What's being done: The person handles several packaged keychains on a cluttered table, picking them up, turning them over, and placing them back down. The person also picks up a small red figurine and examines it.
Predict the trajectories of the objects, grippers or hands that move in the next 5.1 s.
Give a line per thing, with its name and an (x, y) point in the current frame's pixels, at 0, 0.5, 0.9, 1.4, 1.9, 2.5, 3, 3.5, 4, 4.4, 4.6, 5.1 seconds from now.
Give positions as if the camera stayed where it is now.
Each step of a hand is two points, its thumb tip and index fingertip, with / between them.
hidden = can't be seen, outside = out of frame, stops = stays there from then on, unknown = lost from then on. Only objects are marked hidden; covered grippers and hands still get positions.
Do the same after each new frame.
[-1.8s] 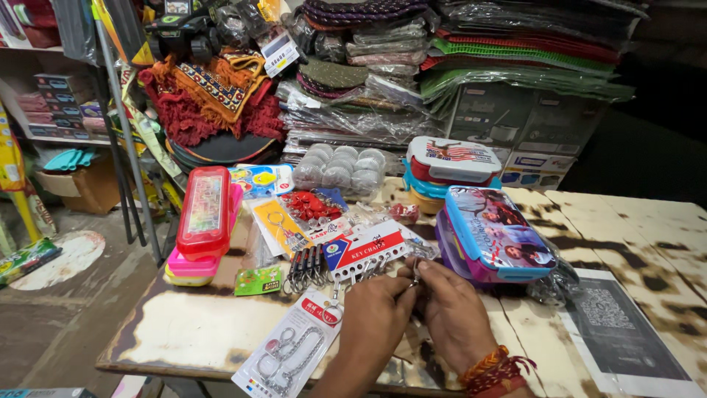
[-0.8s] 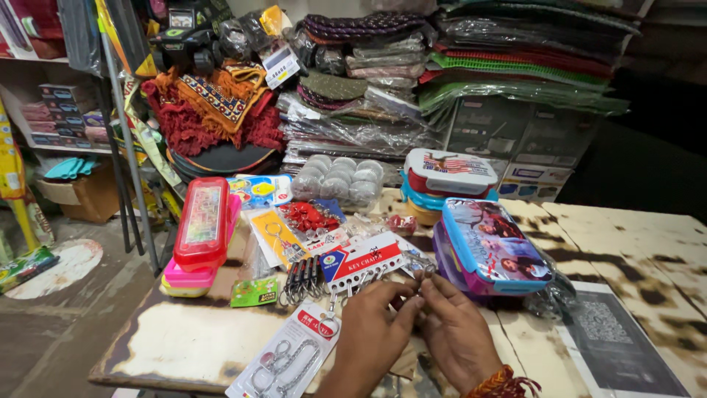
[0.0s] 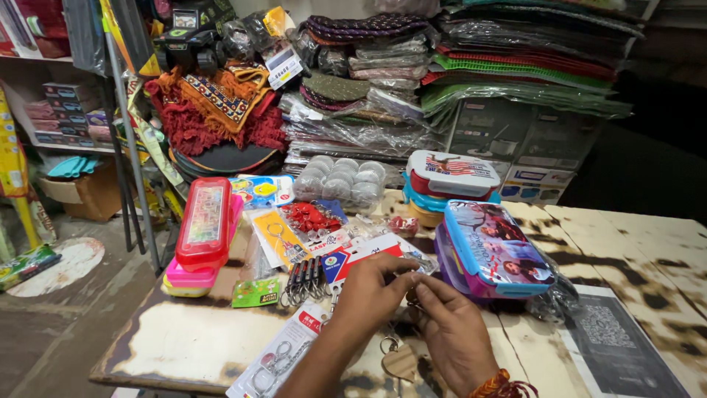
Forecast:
red, white and blue KEY CHAINS card with metal clips: (356, 261) (356, 261) (380, 253) (381, 257) (380, 259) (379, 261) (382, 262) (383, 255) (387, 264) (371, 255) (382, 257) (388, 256)
metal clip keychain with rings: (412, 294) (410, 293) (416, 295) (412, 299) (415, 292) (411, 292) (412, 293) (404, 291) (402, 293) (402, 286) stops
left hand: (416, 279)/(414, 267) (408, 279)/(415, 270) (390, 264)/(384, 248) (390, 277)/(377, 234) (399, 281)/(379, 231) (398, 281)/(385, 235) (398, 281)/(385, 238) (393, 278)/(385, 243) (395, 280)/(386, 249) (394, 276)/(395, 257) (392, 270)/(387, 245) (392, 265)/(385, 228)
right hand: (425, 290)/(414, 279) (423, 288)/(406, 284) (431, 284)/(418, 286) (426, 284)/(410, 285) (429, 278)/(416, 281) (423, 278)/(411, 280) (422, 276)/(413, 278) (414, 273)/(403, 275) (415, 269)/(405, 272) (415, 267)/(405, 268) (414, 265)/(403, 267) (411, 275)/(405, 270)

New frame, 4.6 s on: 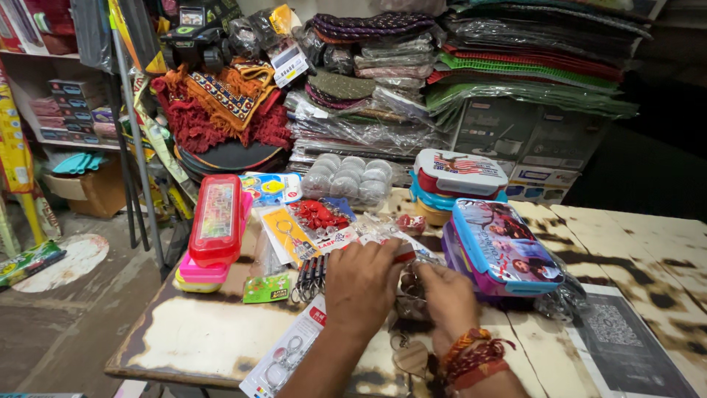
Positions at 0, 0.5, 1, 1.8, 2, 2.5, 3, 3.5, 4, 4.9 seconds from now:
red, white and blue KEY CHAINS card with metal clips: (395, 253) (399, 252) (401, 260) (418, 243) (409, 242) (400, 243) (404, 241) (403, 241) (404, 242) (416, 230)
left hand: (401, 267)/(397, 242) (401, 262)/(395, 225) (392, 244)/(390, 217) (396, 241)/(401, 241) (397, 247)/(400, 253) (385, 244)/(393, 248) (387, 241)/(395, 244) (388, 238)/(397, 242) (388, 240)/(397, 244) (401, 271)/(402, 263)
right hand: (421, 263)/(410, 264) (419, 273)/(412, 267) (425, 265)/(414, 268) (456, 253)/(447, 249) (444, 256)/(438, 248) (424, 269)/(416, 256) (413, 281)/(415, 258) (420, 279)/(417, 263) (432, 264)/(425, 247) (448, 235)/(435, 228)

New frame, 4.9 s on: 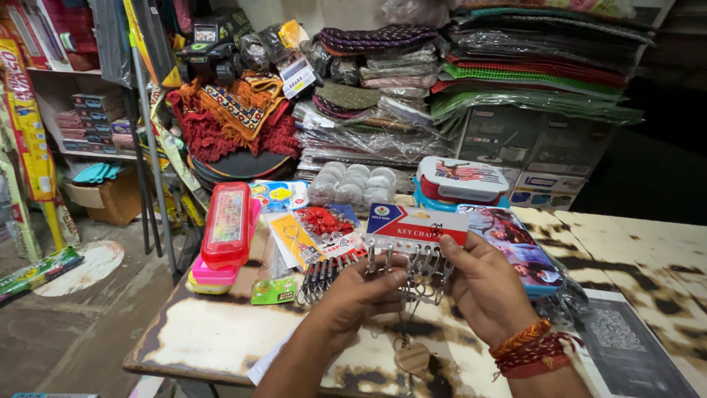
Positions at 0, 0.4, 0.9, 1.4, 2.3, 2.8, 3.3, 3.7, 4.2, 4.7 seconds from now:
red, white and blue KEY CHAINS card with metal clips: (416, 233) (409, 239) (391, 229) (406, 235) (414, 243) (426, 253) (458, 260) (486, 259) (576, 209) (512, 198)
left hand: (402, 273)/(404, 265) (399, 255)/(405, 259) (384, 245)/(391, 249) (397, 250)/(406, 252) (390, 251)/(399, 257) (399, 256)/(407, 259) (434, 267)/(438, 263) (457, 270)/(465, 267) (455, 259)/(455, 255) (487, 277)/(472, 242)
right hand: (448, 237)/(435, 231) (438, 247)/(424, 240) (422, 289)/(422, 273) (434, 251)/(418, 247) (447, 251)/(434, 249) (447, 265)/(437, 256) (483, 269)/(473, 259) (514, 261)/(505, 250) (604, 221)/(605, 218) (531, 220)/(517, 198)

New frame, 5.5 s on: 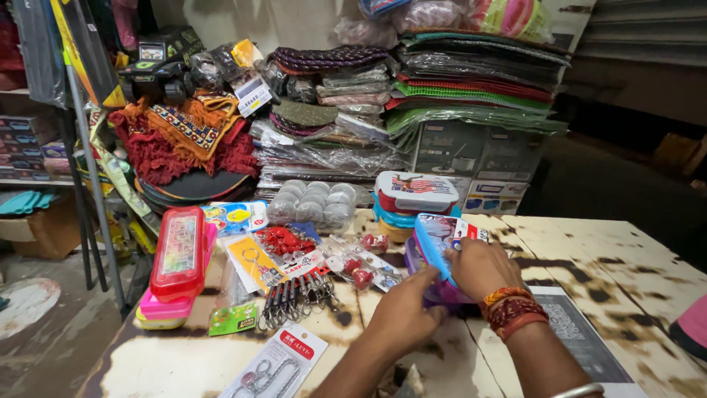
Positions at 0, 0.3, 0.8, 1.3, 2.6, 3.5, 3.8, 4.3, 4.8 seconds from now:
white STING backing card: (381, 273) (381, 273) (381, 273) (368, 268) (380, 269) (380, 252) (377, 252) (385, 262) (389, 261)
left hand: (443, 312)/(433, 269) (428, 302)/(424, 263) (349, 266)/(348, 258) (361, 278)/(358, 265) (372, 287)/(364, 275) (373, 279)/(373, 262) (369, 280)/(365, 261) (370, 286)/(372, 264) (370, 285)/(372, 274)
right hand: (449, 254)/(463, 257) (439, 255)/(454, 240) (388, 269)/(387, 260) (374, 306)/(378, 292) (383, 293)/(395, 283) (383, 290)/(383, 282) (382, 285)/(379, 281) (388, 293)/(383, 284) (387, 292)/(381, 285)

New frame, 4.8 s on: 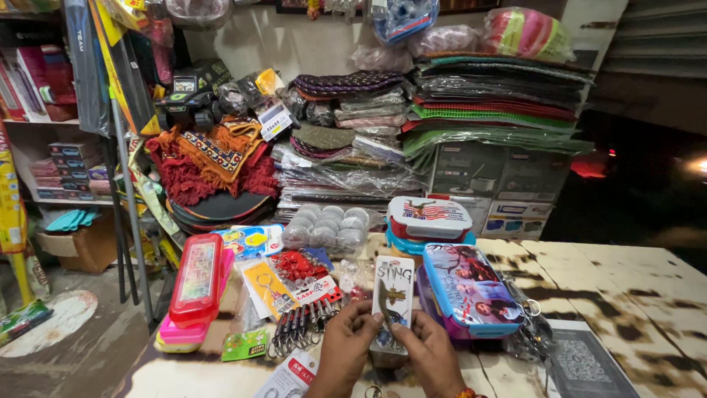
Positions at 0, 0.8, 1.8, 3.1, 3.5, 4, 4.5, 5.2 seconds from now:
white STING backing card: (392, 302) (384, 300) (388, 303) (399, 315) (404, 308) (389, 328) (380, 314) (374, 312)
left hand: (379, 318)/(381, 306) (364, 313)/(372, 304) (378, 319)/(373, 294) (378, 322)/(381, 303) (381, 316)/(382, 302) (370, 301)/(388, 299) (360, 295)/(360, 287) (333, 280)/(374, 275)
right hand: (397, 326)/(391, 318) (407, 318)/(393, 323) (399, 322)/(395, 323) (413, 311)/(398, 310) (410, 313)/(408, 305) (399, 348)/(394, 321) (402, 336)/(401, 340) (394, 336)/(394, 341)

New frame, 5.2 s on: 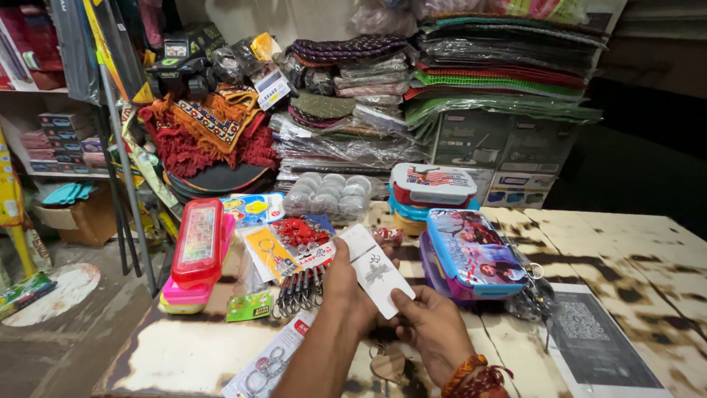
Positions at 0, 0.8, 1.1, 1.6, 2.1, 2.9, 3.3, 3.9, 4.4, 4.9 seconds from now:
white STING backing card: (376, 271) (381, 278) (385, 284) (403, 291) (393, 297) (393, 319) (393, 334) stops
clear plastic blister cover: hidden (352, 243) (341, 240) (321, 239) (348, 256) (364, 273) (372, 277) (380, 281) (383, 293) (376, 274)
bronze dagger-shaped keychain: hidden hidden (338, 241) (326, 248) (347, 264) (370, 287) (371, 292) (394, 278) (389, 272) (398, 284)
left hand: (334, 240)/(375, 236) (320, 230)/(364, 227) (328, 227)/(350, 223) (299, 223)/(310, 214) (329, 231)/(348, 224) (355, 266)/(368, 257) (342, 264)/(372, 261) (365, 256)/(345, 231) (366, 260)/(389, 284) (355, 273)/(359, 276)
right hand: (395, 293)/(395, 299) (406, 299)/(408, 307) (414, 299)/(409, 300) (435, 307)/(432, 305) (410, 313)/(430, 294) (375, 302)/(382, 288) (375, 306)/(379, 303) (406, 290)/(402, 289) (403, 284)/(397, 279) (412, 285)/(411, 276)

